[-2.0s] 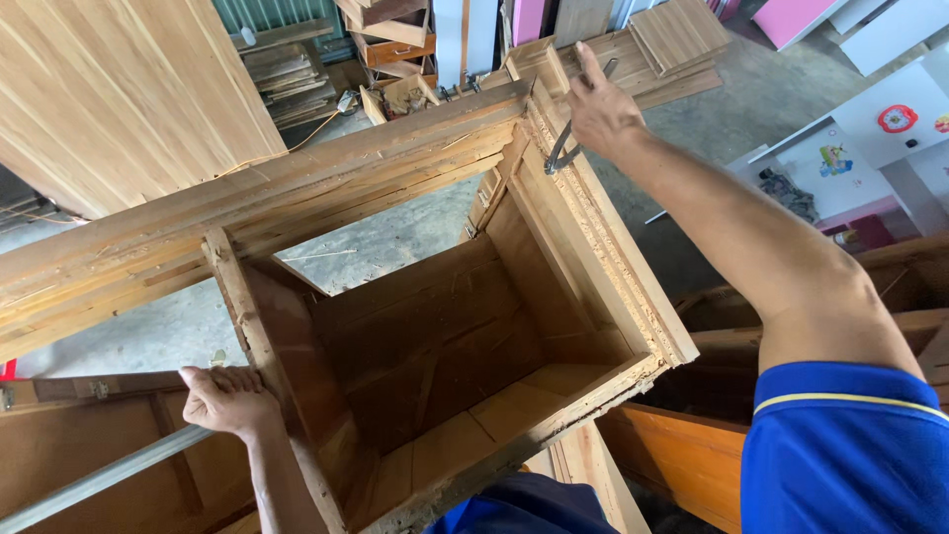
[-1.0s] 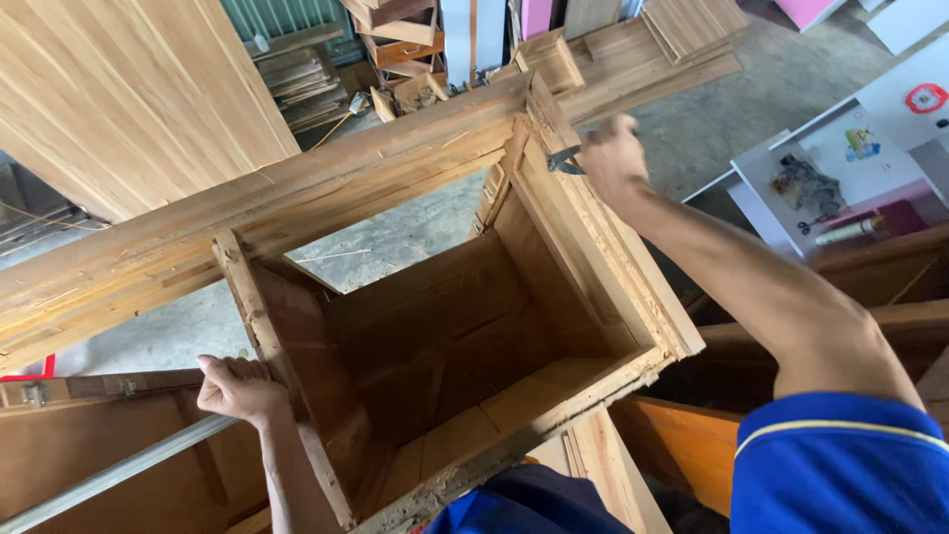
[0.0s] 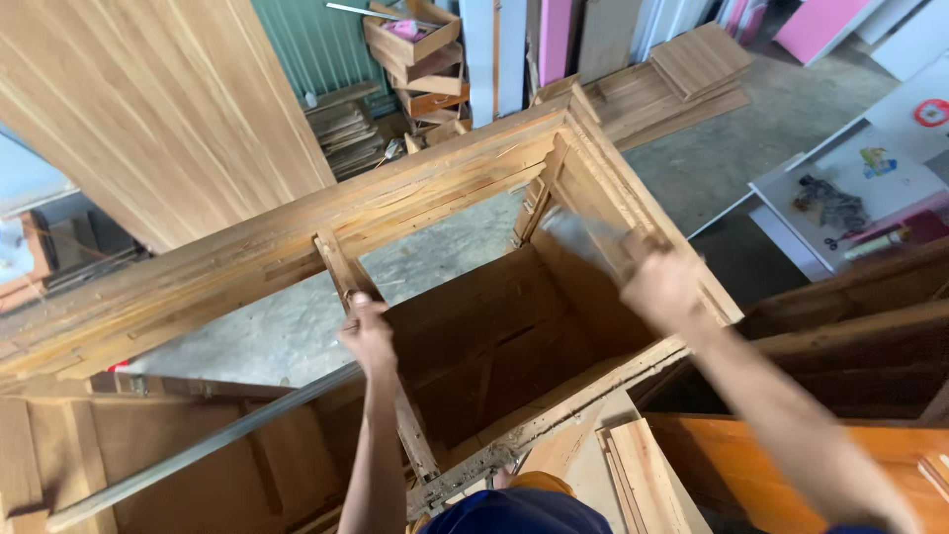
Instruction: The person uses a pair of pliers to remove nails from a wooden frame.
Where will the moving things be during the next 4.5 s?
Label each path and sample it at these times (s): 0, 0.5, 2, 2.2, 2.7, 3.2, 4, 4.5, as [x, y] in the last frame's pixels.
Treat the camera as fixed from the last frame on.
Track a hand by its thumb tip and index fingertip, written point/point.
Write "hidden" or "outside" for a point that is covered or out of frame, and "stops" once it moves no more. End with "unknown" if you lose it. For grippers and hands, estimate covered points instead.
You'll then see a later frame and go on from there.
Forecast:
metal pincer pliers: [589, 242] [493, 366] [698, 316] [675, 271] [587, 151] [578, 138] [557, 147] [452, 199]
left hand: [362, 299]/[380, 313] [449, 319]/[449, 339] [350, 290]/[359, 328] [353, 293]/[360, 334] [349, 300]/[357, 339] [347, 300]/[357, 334] [347, 298]/[358, 335] [351, 310]/[360, 334]
right hand: [632, 253]/[632, 246] [531, 405]/[536, 377] [692, 345]/[701, 323] [668, 304]/[673, 280] [590, 181]/[590, 162] [584, 172]/[589, 163] [552, 188]/[555, 185] [473, 228]/[472, 225]

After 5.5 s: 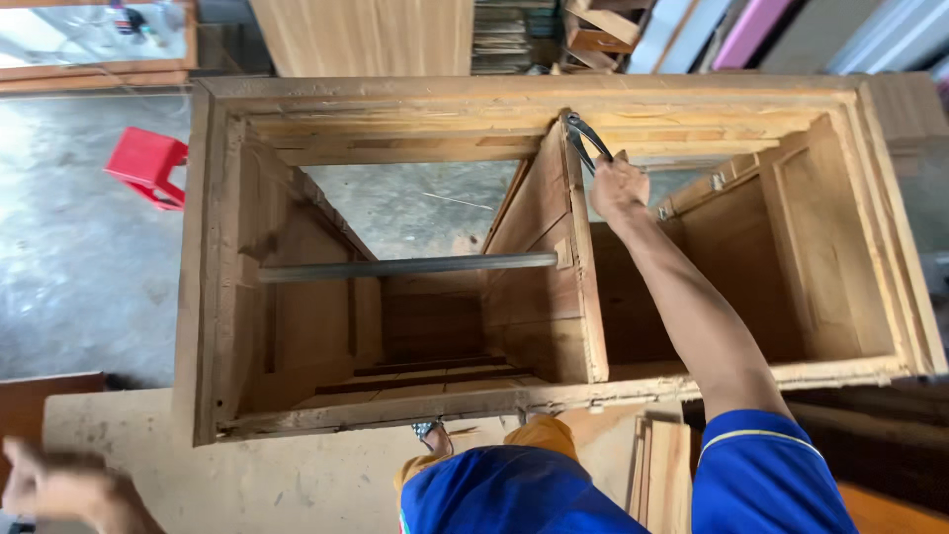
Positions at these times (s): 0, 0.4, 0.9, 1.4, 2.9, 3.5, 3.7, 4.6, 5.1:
metal pincer pliers: [587, 142] [603, 250] [589, 221] [586, 220] [456, 152] [326, 163] [265, 164] [277, 362] [298, 445]
left hand: [14, 439]/[85, 460] [148, 269]/[162, 316] [158, 270]/[175, 313] [167, 265]/[177, 308] [197, 276]/[218, 300] [196, 273]/[217, 305] [201, 274]/[220, 306] [147, 279]/[171, 310] [165, 311]/[177, 324]
right hand: [600, 167]/[604, 168] [642, 291]/[620, 266] [593, 260]/[588, 253] [593, 261]/[587, 261] [426, 178]/[428, 174] [307, 190]/[313, 185] [264, 204]/[266, 198] [311, 391]/[311, 390] [339, 490]/[325, 472]

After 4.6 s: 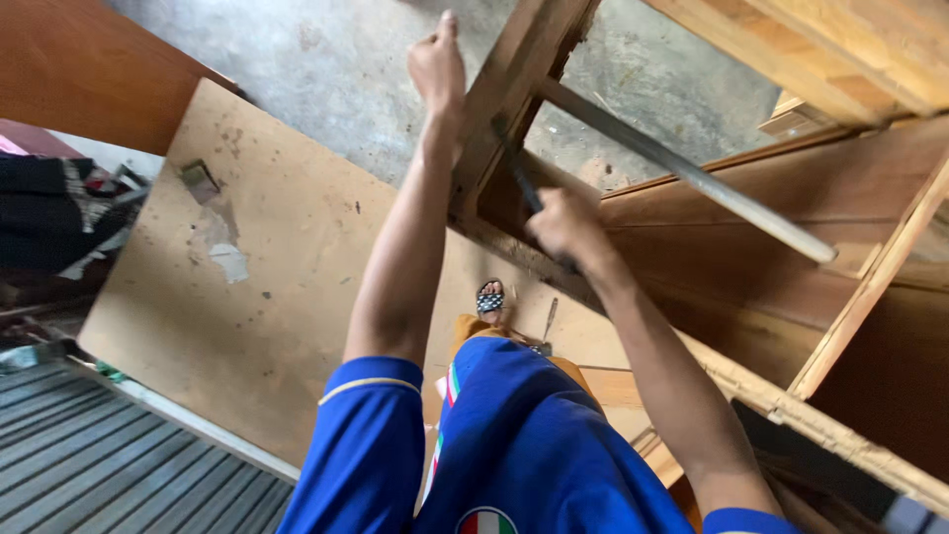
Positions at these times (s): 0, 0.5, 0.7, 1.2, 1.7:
metal pincer pliers: [522, 178] [487, 263] [538, 293] [625, 326] [699, 377]
left hand: [451, 15]/[451, 63] [451, 60]/[441, 81] [457, 50]/[451, 82] [478, 43]/[467, 84] [602, 226]/[585, 239]
right hand: [536, 225]/[534, 224] [502, 324]/[490, 299] [541, 342]/[536, 325] [598, 376]/[603, 350] [703, 451]/[704, 414]

